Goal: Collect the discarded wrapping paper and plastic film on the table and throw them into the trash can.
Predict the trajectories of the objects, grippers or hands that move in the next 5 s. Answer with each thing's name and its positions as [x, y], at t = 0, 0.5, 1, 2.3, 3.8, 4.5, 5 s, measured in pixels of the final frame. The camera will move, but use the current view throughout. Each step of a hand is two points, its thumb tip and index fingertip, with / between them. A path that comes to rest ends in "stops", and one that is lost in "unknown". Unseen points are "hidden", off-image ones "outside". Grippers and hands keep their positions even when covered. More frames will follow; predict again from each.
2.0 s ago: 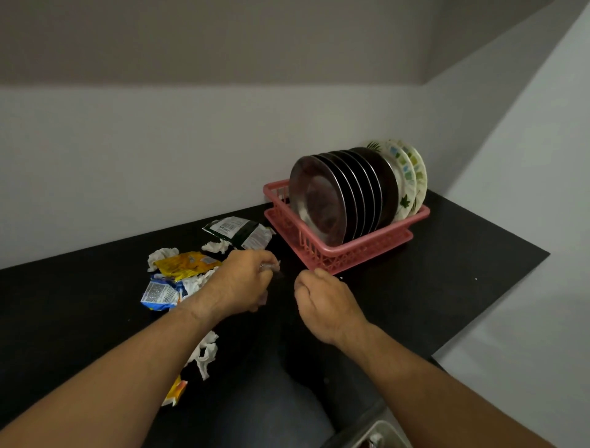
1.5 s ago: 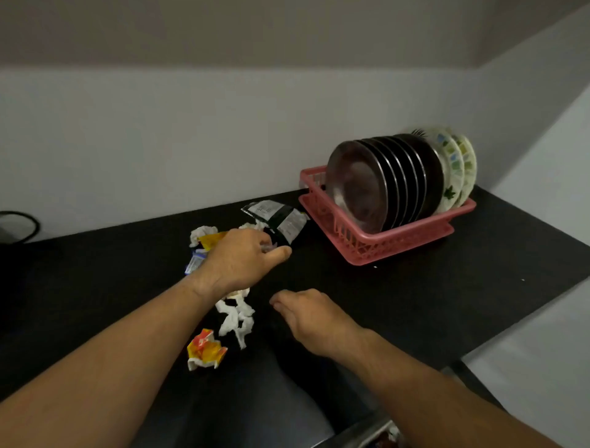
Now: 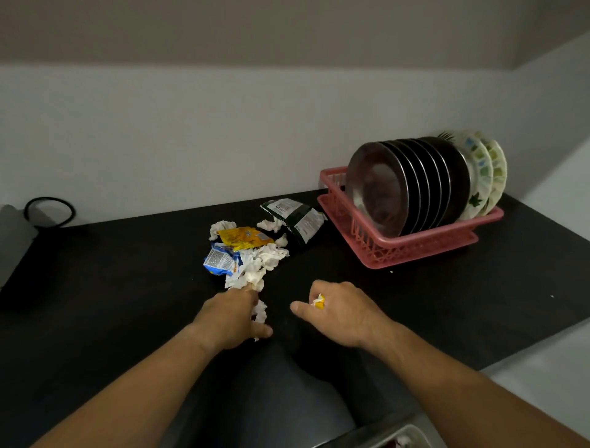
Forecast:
small orange and yellow wrapper: [318, 301] [340, 293] [387, 286] outside outside outside hidden
crumpled white tissue: [259, 314] [266, 277] [323, 272] outside hidden hidden hidden
left hand: [272, 329]/[260, 303] [271, 276]/[273, 276] [328, 280]/[333, 276] outside outside outside [428, 392]/[420, 364]
right hand: [291, 305]/[307, 305] [328, 307]/[327, 294] [371, 296]/[376, 294] outside outside outside [482, 375]/[472, 348]

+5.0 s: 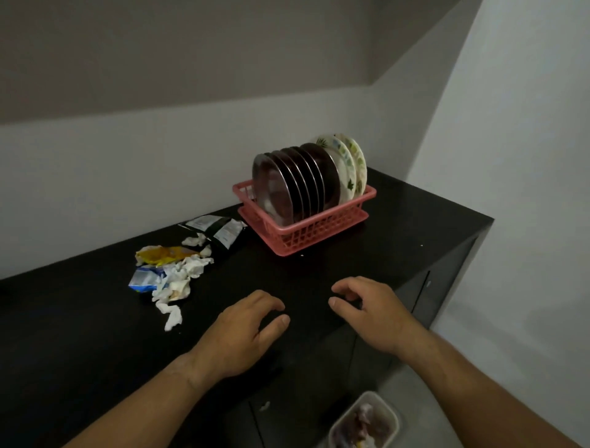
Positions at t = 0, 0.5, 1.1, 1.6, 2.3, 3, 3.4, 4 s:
twisted white tissue strip: [171, 316] [171, 316] [158, 302] [126, 278] hidden hidden hidden hidden
stained crumpled tissue: [174, 290] [174, 290] [174, 290] [176, 291] [210, 286] hidden hidden hidden
large crumpled white tissue: [176, 274] [176, 274] [176, 274] [176, 274] [179, 278] [175, 262] [167, 278] [160, 280]
small white tissue wad: hidden hidden hidden hidden hidden [157, 291] [157, 291] [167, 300]
blue snack wrapper: [146, 279] [146, 279] [146, 279] [146, 279] [140, 271] [163, 261] [173, 253] [172, 262]
left hand: [289, 317]/[290, 304] [225, 302]/[224, 295] [173, 305]/[169, 313] [122, 268]/[136, 269] [170, 274]/[166, 271] [141, 242]/[157, 234] [153, 249]/[144, 243] [135, 248]/[146, 249]
right hand: [329, 298]/[327, 284] [264, 291]/[263, 278] [216, 288]/[217, 281] [164, 304]/[175, 277] [197, 286]/[200, 283] [184, 277]/[192, 269] [165, 288]/[181, 281] [164, 300]/[178, 297]

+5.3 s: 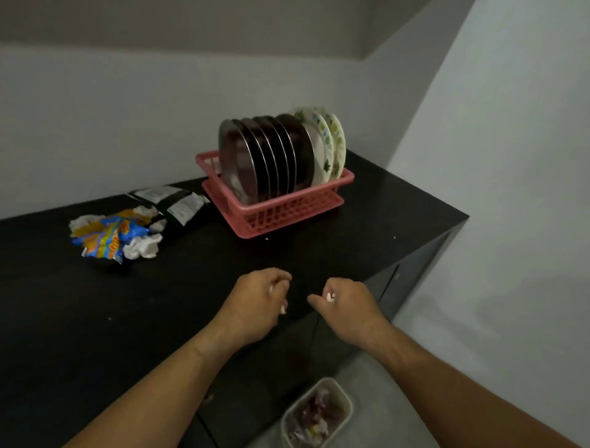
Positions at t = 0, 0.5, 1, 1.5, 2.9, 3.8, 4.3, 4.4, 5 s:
large crumpled white tissue: [281, 306] [322, 390] [294, 422] [325, 431] [315, 433] stops
small white tissue wad: [330, 297] [370, 384] [309, 415] hidden hidden hidden hidden hidden hidden
blue snack wrapper: [109, 240] [109, 240] [109, 240] [109, 240] [109, 240] [109, 240] [109, 240] [122, 234] [118, 271]
left hand: [288, 276]/[297, 277] [330, 383]/[324, 401] [299, 417]/[298, 426] [324, 423]/[323, 415] [390, 349]/[382, 341] [261, 274]/[265, 266] [115, 239]/[117, 232] [113, 245]/[109, 220] [103, 274]/[105, 240]
right hand: [309, 294]/[318, 303] [359, 379]/[366, 393] [304, 419]/[306, 419] [331, 406]/[327, 401] [396, 334]/[389, 319] [301, 285]/[296, 255] [156, 263]/[161, 245] [148, 268]/[153, 250] [134, 259]/[139, 242]

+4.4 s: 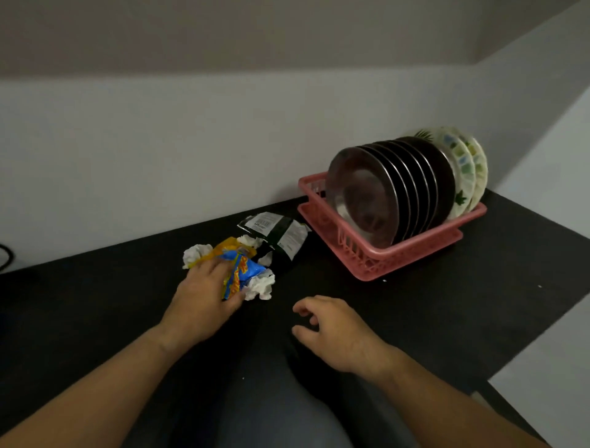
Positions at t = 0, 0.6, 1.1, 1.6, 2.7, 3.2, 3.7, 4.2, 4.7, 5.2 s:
blue snack wrapper: [239, 272] [232, 310] [233, 317] [224, 312] [420, 331] outside outside outside outside outside
crumpled white paper piece: [260, 285] [258, 288] [274, 293] hidden hidden hidden outside outside outside hidden
left hand: [245, 293]/[235, 262] [230, 321]/[227, 280] [233, 315]/[228, 299] [218, 299]/[226, 293] [443, 334]/[452, 328] outside outside outside outside outside
right hand: [292, 327]/[288, 302] [256, 303]/[255, 281] [279, 290]/[271, 284] [255, 270]/[264, 266] [485, 326]/[501, 374] outside outside outside outside outside/[428, 437]

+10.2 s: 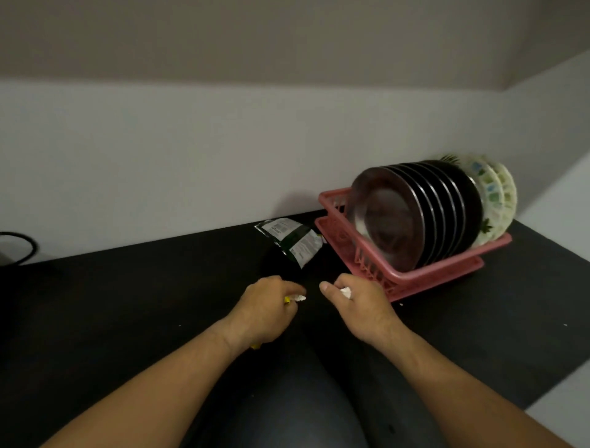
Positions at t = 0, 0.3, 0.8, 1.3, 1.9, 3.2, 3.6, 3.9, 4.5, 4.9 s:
yellow snack wrapper: [289, 300] [349, 324] outside outside outside outside outside hidden hidden hidden
white tissue ball: [300, 298] [352, 321] [569, 438] outside outside outside outside hidden hidden hidden
small crumpled white tissue: [346, 293] [413, 328] [498, 444] outside outside hidden hidden hidden hidden hidden
left hand: [296, 300]/[309, 284] [382, 327]/[367, 339] outside outside outside outside outside outside outside [458, 306]/[441, 297]
right hand: [321, 283]/[331, 300] [396, 325]/[395, 334] outside outside outside outside outside outside outside [497, 287]/[487, 266]

